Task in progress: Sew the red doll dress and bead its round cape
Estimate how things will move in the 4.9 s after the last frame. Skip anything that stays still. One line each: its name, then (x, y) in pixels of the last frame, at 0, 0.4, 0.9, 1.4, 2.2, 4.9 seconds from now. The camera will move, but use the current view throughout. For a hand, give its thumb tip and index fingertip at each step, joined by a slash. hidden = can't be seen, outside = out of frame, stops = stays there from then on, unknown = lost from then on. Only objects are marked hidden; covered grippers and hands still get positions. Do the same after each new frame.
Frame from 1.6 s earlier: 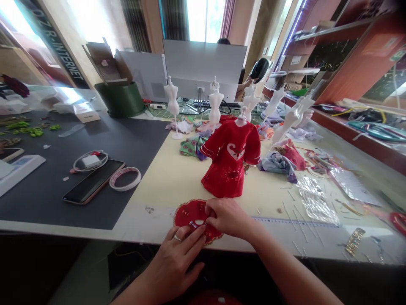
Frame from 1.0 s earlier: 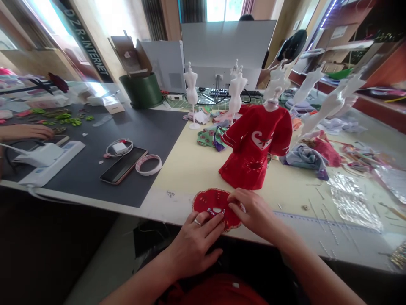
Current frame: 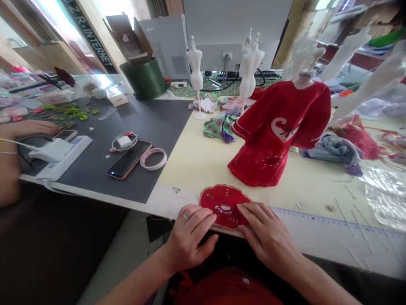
round red cape with gold trim: (225, 208) (225, 207) (226, 207) (226, 206) (225, 205) (246, 208)
left hand: (213, 234)/(218, 217) (218, 231)/(220, 213) (217, 228)/(220, 206) (216, 228)/(220, 210) (215, 230)/(222, 218) unknown
right hand: (243, 224)/(236, 205) (239, 224)/(232, 208) (242, 223)/(235, 207) (246, 223)/(237, 210) (251, 235)/(243, 227) outside

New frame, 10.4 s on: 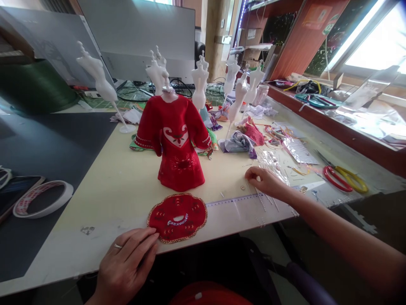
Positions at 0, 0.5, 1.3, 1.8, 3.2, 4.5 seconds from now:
short string of pearl beads: (261, 201) (261, 201) (261, 201) (261, 201) (260, 198) (174, 255)
left hand: (154, 241)/(161, 234) (154, 241)/(160, 234) (153, 242)/(160, 234) (153, 242)/(160, 234) (152, 242)/(160, 235) (171, 272)/(178, 270)
right hand: (252, 179)/(247, 180) (251, 179)/(246, 181) (253, 180)/(249, 181) (252, 181)/(248, 182) (256, 179)/(259, 180) (184, 239)/(184, 227)

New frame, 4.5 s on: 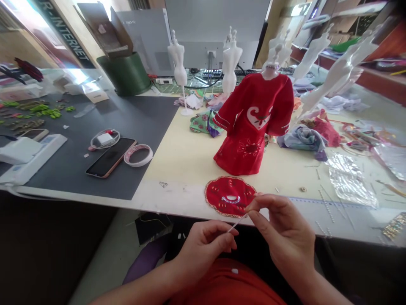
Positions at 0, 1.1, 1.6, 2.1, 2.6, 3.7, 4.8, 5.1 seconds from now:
short string of pearl beads: (237, 223) (234, 214) (237, 193) (235, 207) (232, 215) (230, 209) (223, 180) (223, 179)
left hand: (235, 235)/(238, 237) (216, 211)/(219, 212) (221, 193)/(224, 196) (229, 204)/(235, 210) (228, 209)/(232, 215) (222, 207)/(227, 201) (218, 190)/(220, 191) (219, 190)/(221, 189)
right hand: (254, 212)/(259, 202) (257, 217)/(265, 209) (254, 195)/(251, 193) (243, 208)/(232, 204) (240, 212)/(236, 218) (240, 212)/(240, 220) (228, 177)/(230, 185) (228, 178)/(229, 185)

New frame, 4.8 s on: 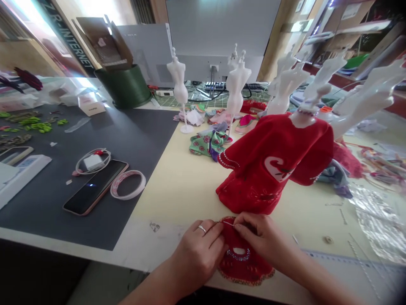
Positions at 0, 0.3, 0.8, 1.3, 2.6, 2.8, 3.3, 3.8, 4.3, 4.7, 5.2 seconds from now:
left hand: (223, 244)/(225, 244) (225, 243)/(226, 241) (225, 242)/(226, 240) (225, 241)/(226, 239) (227, 245)/(231, 233) (228, 246)/(232, 231) (230, 247)/(232, 232) (231, 246)/(231, 230) (232, 246)/(233, 229) (236, 247)/(235, 225) (240, 244)/(236, 222)
right hand: (235, 222)/(238, 233) (236, 223)/(236, 233) (237, 220)/(237, 231) (237, 221)/(238, 232) (239, 221)/(237, 229) (239, 221)/(238, 230) (239, 219)/(234, 227) (240, 220)/(232, 220) (242, 219)/(237, 220) (243, 217)/(238, 221) (243, 217)/(239, 223)

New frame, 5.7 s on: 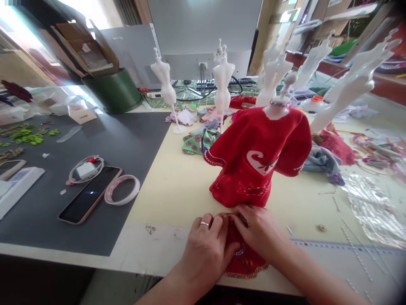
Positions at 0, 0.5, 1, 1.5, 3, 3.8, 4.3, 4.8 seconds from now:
round red cape with gold trim: (242, 250) (242, 251) (243, 248) (245, 248) (238, 247) (249, 246) stops
short string of pearl beads: (227, 214) (228, 215) (232, 215) (233, 216) (231, 216) (241, 216) stops
left hand: (236, 240)/(230, 219) (238, 240)/(230, 220) (240, 243)/(230, 219) (243, 246)/(231, 220) (225, 232)/(221, 217) (258, 257)/(248, 225) stops
right hand: (237, 213)/(234, 220) (238, 214)/(234, 219) (243, 214)/(240, 219) (245, 214)/(242, 220) (247, 214)/(245, 221) (249, 216)/(245, 222) (254, 215)/(249, 221) (256, 217)/(252, 222)

